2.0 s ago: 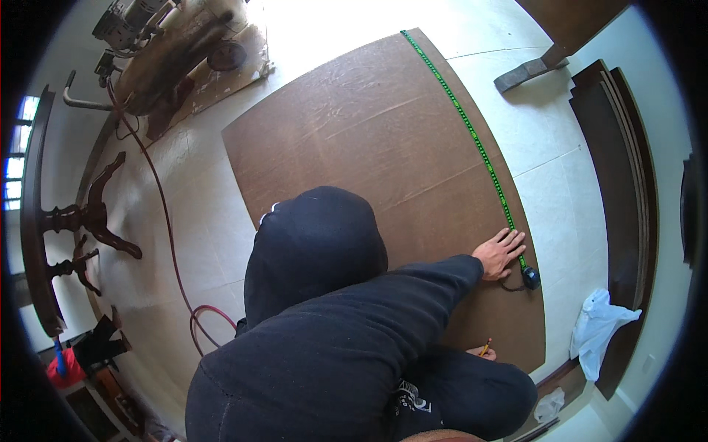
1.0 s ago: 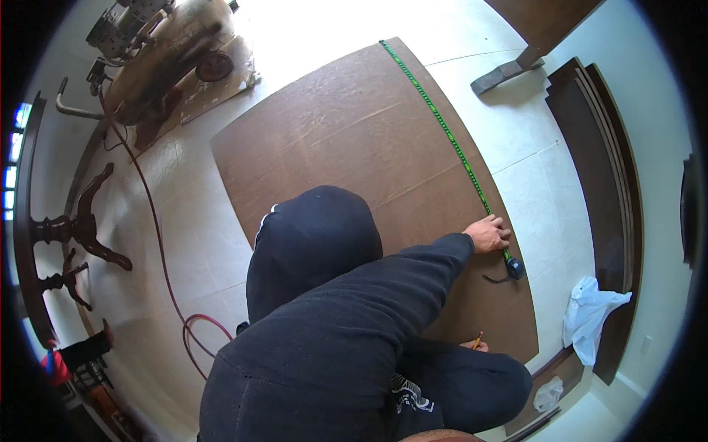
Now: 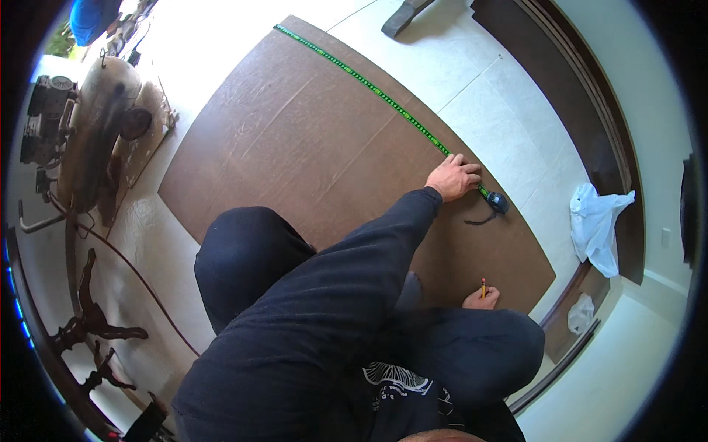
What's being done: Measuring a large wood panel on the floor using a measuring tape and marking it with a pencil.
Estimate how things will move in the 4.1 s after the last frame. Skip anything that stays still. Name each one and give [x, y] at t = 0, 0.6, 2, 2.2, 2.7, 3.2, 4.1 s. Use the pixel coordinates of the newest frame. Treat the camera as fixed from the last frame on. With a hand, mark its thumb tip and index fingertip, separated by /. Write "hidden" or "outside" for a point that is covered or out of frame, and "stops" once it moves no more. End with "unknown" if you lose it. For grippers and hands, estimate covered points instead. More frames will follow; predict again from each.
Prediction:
green and black tape measure: [396, 107] [393, 105] [362, 141] [372, 137] [369, 134] [345, 147] [353, 155]
yellow pencil: [483, 288] [488, 286] [465, 234] [460, 246] [451, 246] [443, 250] [450, 261]
left hand: [474, 188]/[478, 180] [475, 188]/[476, 182] [445, 214]/[452, 208] [443, 225]/[451, 218] [437, 214]/[434, 209] [383, 169]/[355, 128] [373, 169]/[368, 149]
right hand: [486, 289]/[489, 291] [488, 287]/[493, 287] [459, 230]/[474, 221] [458, 246]/[471, 235] [453, 249]/[461, 234] [443, 249]/[453, 237] [449, 261]/[460, 252]

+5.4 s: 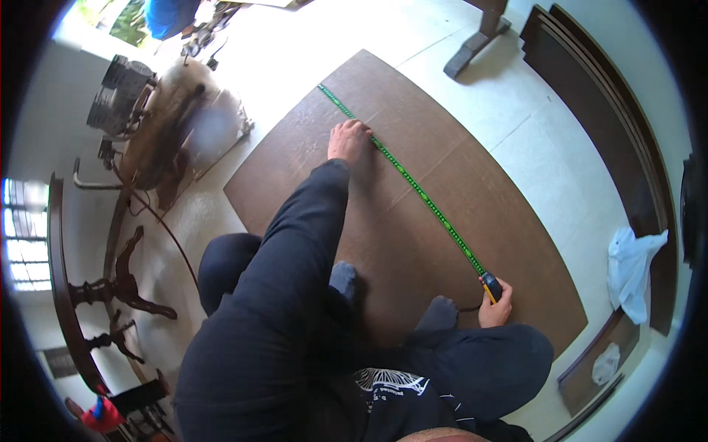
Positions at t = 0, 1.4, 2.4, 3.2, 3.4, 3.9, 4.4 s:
green and black tape measure: [412, 181] [420, 203] [415, 205] [424, 201] [423, 201] [417, 211] [416, 210]
yellow pencil: [488, 292] [486, 296] [490, 310] [506, 321] [516, 319] [518, 323] [496, 255]
left hand: [372, 138]/[367, 128] [329, 109]/[311, 97] [310, 109]/[310, 99] [340, 117]/[327, 89] [341, 119]/[334, 90] [336, 119]/[330, 106] [335, 115]/[328, 107]
right hand: [487, 291]/[498, 282] [487, 299]/[499, 286] [493, 310]/[505, 297] [503, 323]/[514, 315] [502, 325]/[516, 315] [512, 325]/[527, 311] [477, 242]/[472, 246]

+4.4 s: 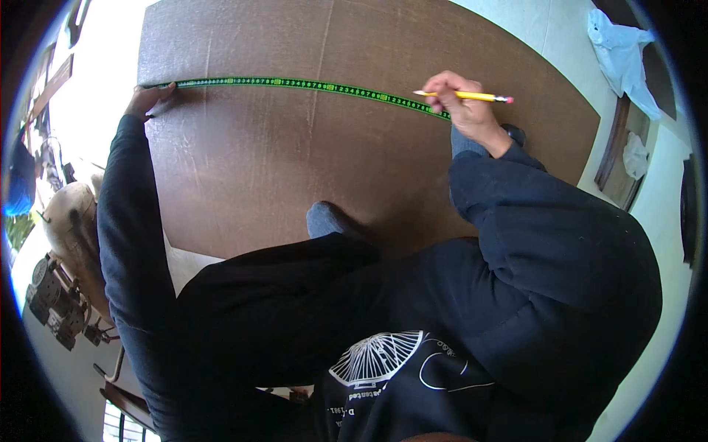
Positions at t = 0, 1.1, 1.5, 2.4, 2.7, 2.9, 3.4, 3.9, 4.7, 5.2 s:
green and black tape measure: [334, 87] [328, 90] [326, 90] [325, 91] [325, 91] [325, 92] [299, 80] [320, 83] [308, 92] [297, 157]
yellow pencil: [467, 95] [434, 105] [431, 105] [429, 105] [429, 104] [430, 101] [445, 91] [515, 118] [508, 135] [496, 103]
left hand: [174, 88]/[164, 87] [168, 85]/[161, 95] [166, 84]/[160, 93] [166, 88]/[159, 96] [166, 87]/[159, 96] [164, 89]/[158, 93] [178, 88]/[164, 96] [172, 88]/[160, 98] [157, 105]/[151, 101] [136, 232]/[137, 232]
right hand: [433, 93]/[429, 97] [401, 101]/[405, 97] [399, 102]/[403, 98] [394, 101]/[398, 98] [394, 101]/[398, 98] [397, 96]/[402, 95] [410, 85]/[414, 86] [508, 114]/[508, 113] [485, 134]/[500, 124] [470, 106]/[477, 86]

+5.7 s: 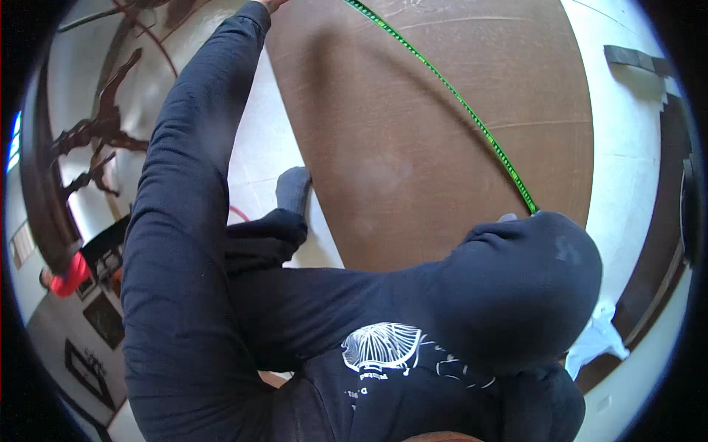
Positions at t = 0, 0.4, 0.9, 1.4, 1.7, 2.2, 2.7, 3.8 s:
green and black tape measure: [445, 82] [505, 125] [489, 166] [489, 172] [488, 191] [480, 180] [482, 186] [474, 171]
yellow pencil: [555, 258] [553, 297] [500, 334] [494, 327] [488, 327] [486, 324] [489, 345] [500, 256]
left hand: outside outside outside outside outside [462, 310]/[493, 302] [461, 301]/[495, 286] [460, 299]/[490, 285]
right hand: [530, 219]/[544, 214] [548, 284]/[561, 288] [495, 327]/[504, 332] [491, 322]/[501, 326] [486, 322]/[496, 327] [485, 319]/[495, 324] [501, 330]/[513, 333] [496, 236]/[501, 240]

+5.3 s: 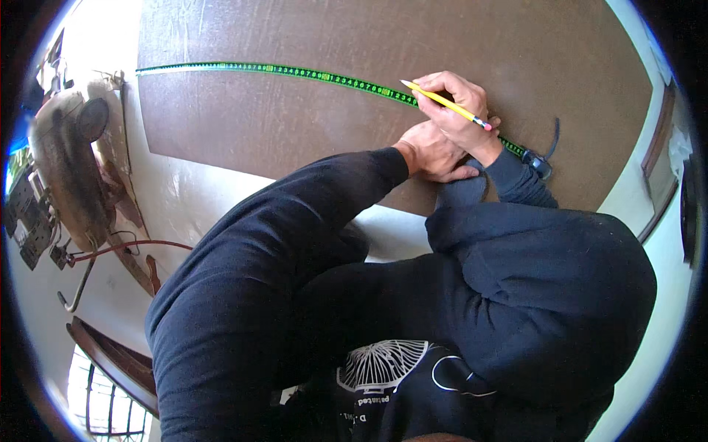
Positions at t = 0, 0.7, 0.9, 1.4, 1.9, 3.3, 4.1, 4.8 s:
green and black tape measure: [347, 82] [343, 82] [345, 84] [321, 75] [316, 81] [291, 117] [311, 154] [321, 151]
yellow pencil: [446, 103] [441, 108] [480, 105] [503, 129] [490, 140] [500, 161] [475, 183] [482, 179]
left hand: [476, 175]/[493, 132] [473, 176]/[491, 132] [469, 175]/[473, 143] [471, 163]/[489, 132] [262, 79]/[268, 71] [154, 112]/[157, 110] [150, 150]/[150, 141] [155, 140]/[153, 138]
right hand: [420, 93]/[426, 89] [416, 101]/[420, 95] [451, 84]/[453, 79] [492, 136]/[508, 124] [496, 147]/[499, 142] [498, 168]/[500, 162] [476, 189]/[477, 185] [476, 184]/[482, 181]

